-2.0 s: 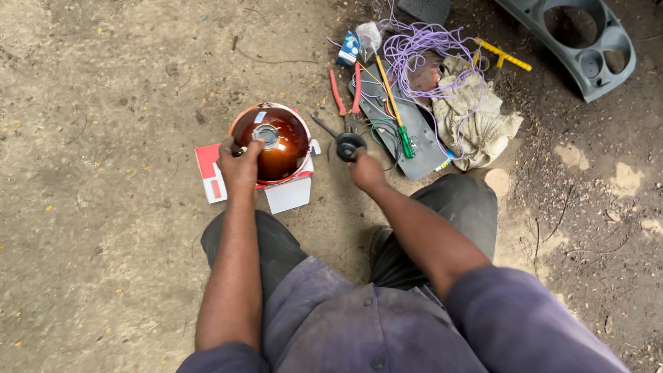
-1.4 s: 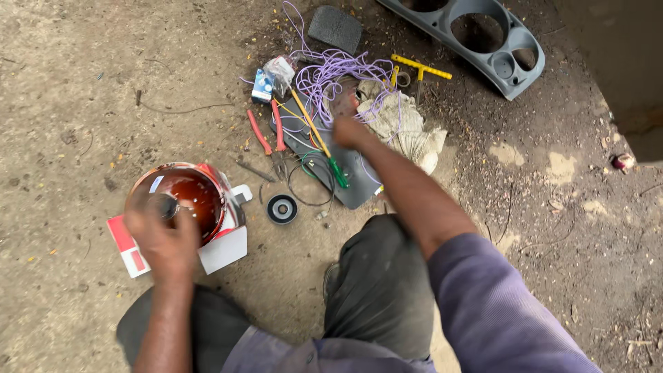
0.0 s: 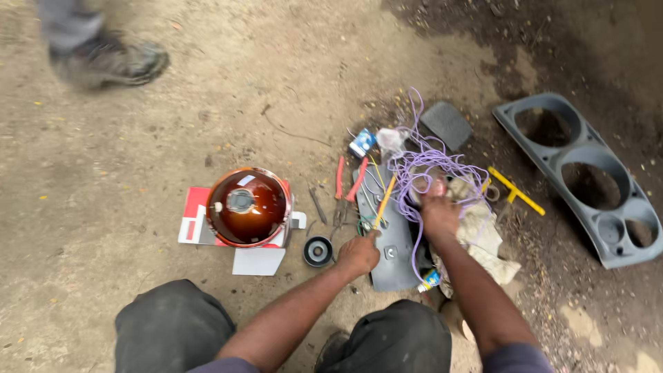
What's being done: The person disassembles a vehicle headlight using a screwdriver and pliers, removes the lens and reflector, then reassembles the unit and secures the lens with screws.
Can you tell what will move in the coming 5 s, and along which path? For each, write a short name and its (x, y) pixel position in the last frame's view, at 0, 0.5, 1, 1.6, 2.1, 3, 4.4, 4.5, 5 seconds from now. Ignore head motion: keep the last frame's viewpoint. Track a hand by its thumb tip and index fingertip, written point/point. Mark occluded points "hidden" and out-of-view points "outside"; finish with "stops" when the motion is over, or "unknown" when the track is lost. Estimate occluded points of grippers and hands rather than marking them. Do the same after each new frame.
long yellow screwdriver with green handle: (383, 205) (337, 223) (392, 151) (408, 129) (413, 111) (358, 146) (326, 175) (348, 185) (405, 235)
round headlight with clear glass lens: (430, 190) (464, 197) (436, 215) (453, 196) (449, 193) (311, 248) (367, 268) (378, 282) (437, 345)
tangled purple wire: (433, 171) (476, 155) (447, 161) (465, 151) (468, 147) (471, 156) (480, 209) stops
left hand: (370, 250)/(376, 233) (311, 247)/(317, 234) (391, 203)/(386, 199) (415, 176)/(414, 174) (420, 155)/(421, 154) (320, 223)/(312, 206) (344, 226)/(337, 218) (358, 237)/(352, 227) (387, 279)/(381, 269)
right hand: (427, 205)/(430, 199) (489, 187)/(495, 194) (476, 204)/(472, 202) (509, 197)/(500, 198) (490, 200)/(481, 211) (569, 153)/(570, 145) (425, 275)/(416, 269) (434, 298)/(423, 289) (466, 356)/(473, 364)

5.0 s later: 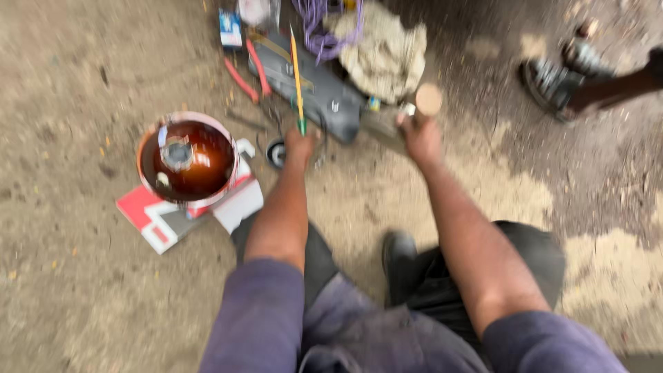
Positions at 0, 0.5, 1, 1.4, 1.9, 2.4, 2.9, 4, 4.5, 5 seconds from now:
long yellow screwdriver with green handle: (297, 83) (293, 70) outside (275, 53) (365, 76) (300, 47) (234, 77) (274, 165) (298, 178) (288, 182)
round headlight with clear glass lens: (381, 130) (378, 146) (339, 129) (343, 130) (327, 123) stops
red-handled pliers: (254, 83) (254, 83) (254, 83) (254, 83) (254, 83) (254, 83) (254, 83) (326, 115) (346, 123) (327, 118)
left hand: (320, 132)/(310, 130) (321, 115)/(313, 114) (278, 44)/(262, 37) (284, 125)/(272, 116) (377, 103)/(378, 109) (222, 69)/(235, 69) (248, 82)/(233, 86) (274, 115)/(281, 128) (282, 124)/(287, 115) (275, 132)/(274, 113)
right hand: (401, 116)/(410, 117) (382, 130)/(386, 136) (342, 101)/(341, 109) (336, 91)/(337, 93) (364, 42)/(352, 37) (335, 23)/(326, 27) (361, 157)/(349, 147) (332, 130)/(320, 97) (334, 128)/(329, 99) (327, 123)/(322, 101)

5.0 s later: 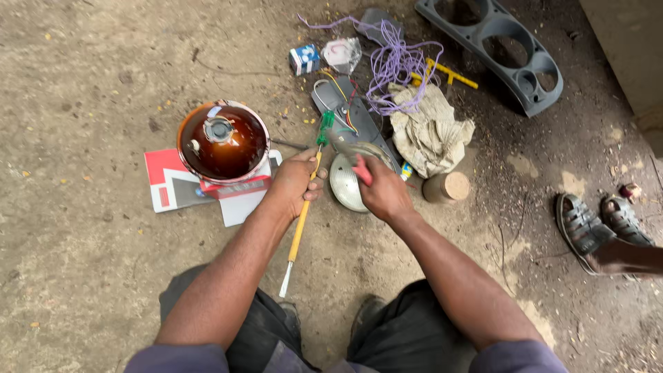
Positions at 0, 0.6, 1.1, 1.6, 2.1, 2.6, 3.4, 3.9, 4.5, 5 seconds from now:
long yellow screwdriver with green handle: (305, 206) (327, 153) (243, 139) (241, 137) (262, 138) (263, 140) (309, 149) (301, 146) (289, 132) (332, 114)
red-handled pliers: (359, 170) (306, 239) stops
left hand: (314, 163)/(321, 149) (327, 158)/(330, 155) (241, 157)/(249, 153) (150, 92)/(191, 93) (161, 85)/(206, 87) (186, 102)/(236, 103) (241, 80)/(281, 94) (253, 89)/(275, 103) (217, 61)/(246, 73) (347, 103)/(352, 110)
right hand: (358, 175)/(362, 156) (327, 222)/(344, 209) (404, 197)/(409, 183) (331, 206)/(334, 199) (328, 231)/(338, 223) (326, 211)/(341, 197) (319, 223)/(319, 198) (338, 201)/(351, 180) (347, 214)/(350, 195) (354, 186)/(346, 198)

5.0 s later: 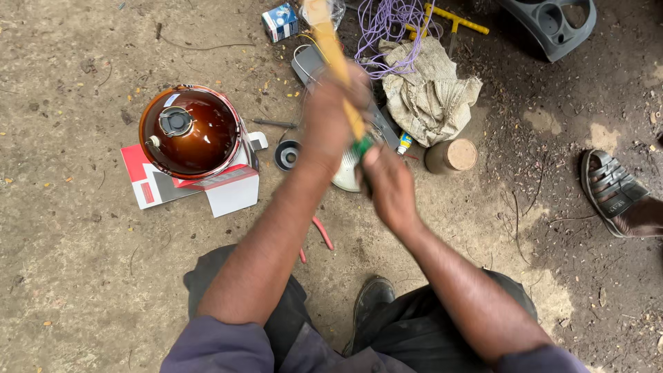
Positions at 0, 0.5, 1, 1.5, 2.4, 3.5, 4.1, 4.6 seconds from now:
long yellow screwdriver with green handle: (339, 78) (347, 165) (326, 171) (318, 176) (291, 159) (308, 153) (315, 154) (318, 156)
round headlight with clear glass lens: (352, 166) (376, 152) (366, 149) (359, 149) (332, 149) (351, 137) (361, 137) (361, 138)
left hand: (354, 64)/(361, 71) (311, 204)/(299, 180) (291, 213)/(283, 196) (289, 219)/(274, 208) (253, 198)/(247, 190) (268, 195)/(266, 186) (281, 197)/(273, 182) (278, 200)/(269, 186)
right hand: (370, 158)/(362, 170) (370, 142)/(383, 121) (358, 140)/(369, 128) (344, 134)/(356, 122) (322, 123)/(333, 109) (348, 122)/(357, 108) (345, 121)/(360, 106) (342, 121)/(358, 106)

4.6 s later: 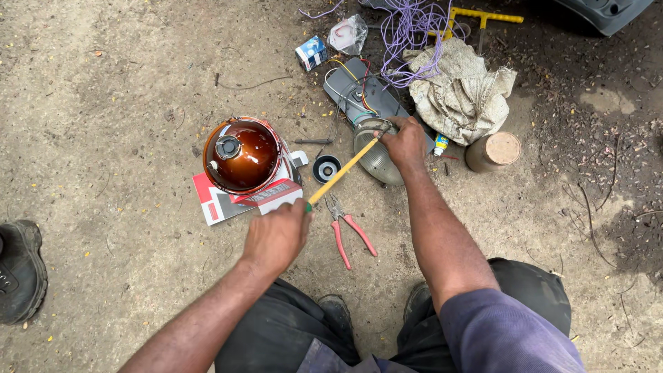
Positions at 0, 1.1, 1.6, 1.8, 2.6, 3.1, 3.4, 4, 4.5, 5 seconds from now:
long yellow screwdriver with green handle: (340, 174) (345, 173) (337, 178) (327, 169) (329, 175) (329, 177) (335, 188) (333, 185) (349, 191) (337, 179)
round headlight with clear glass lens: (379, 151) (380, 150) (380, 153) (377, 156) (381, 151) (387, 155) (389, 155) (395, 155) (403, 155) (410, 155)
left hand: (304, 218)/(296, 205) (320, 208)/(307, 204) (316, 210)/(305, 222) (297, 203)/(279, 201) (301, 207)/(282, 200) (301, 209)/(284, 206) (305, 218)/(287, 209) (304, 213)/(288, 219) (314, 217)/(301, 227) (306, 204)/(288, 218)
right hand: (373, 135)/(389, 119) (375, 135)/(390, 121) (373, 136)/(386, 121) (376, 137)/(387, 121) (386, 135)/(391, 122) (400, 140)/(400, 127) (404, 142)/(402, 133) (406, 142)/(405, 133) (418, 144)/(416, 136) (429, 148)/(429, 141)

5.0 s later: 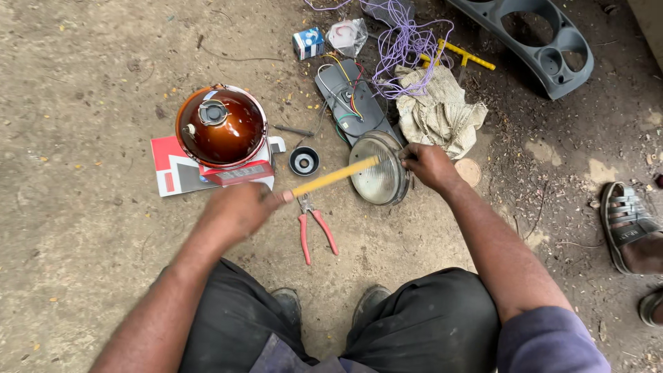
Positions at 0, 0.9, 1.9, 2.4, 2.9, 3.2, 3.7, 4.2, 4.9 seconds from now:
long yellow screwdriver with green handle: (326, 180) (320, 135) (337, 164) (379, 194) (381, 198) (383, 196) (368, 197) (359, 198) (353, 188)
round headlight with clear glass lens: (378, 169) (409, 182) (406, 191) (410, 192) (409, 190) (409, 193) (407, 195) stops
left hand: (292, 200)/(265, 213) (305, 172)/(284, 171) (316, 196)/(295, 192) (354, 221)/(337, 217) (353, 229)/(338, 224) (344, 219)/(338, 212) (334, 221)/(321, 208) (330, 228)/(311, 221) (317, 216)/(302, 209)
right hand: (402, 166)/(401, 160) (354, 184)/(351, 179) (413, 181)/(418, 160) (415, 178)/(424, 165) (417, 174)/(423, 162) (413, 176)/(422, 162) (401, 178)/(412, 163) stops

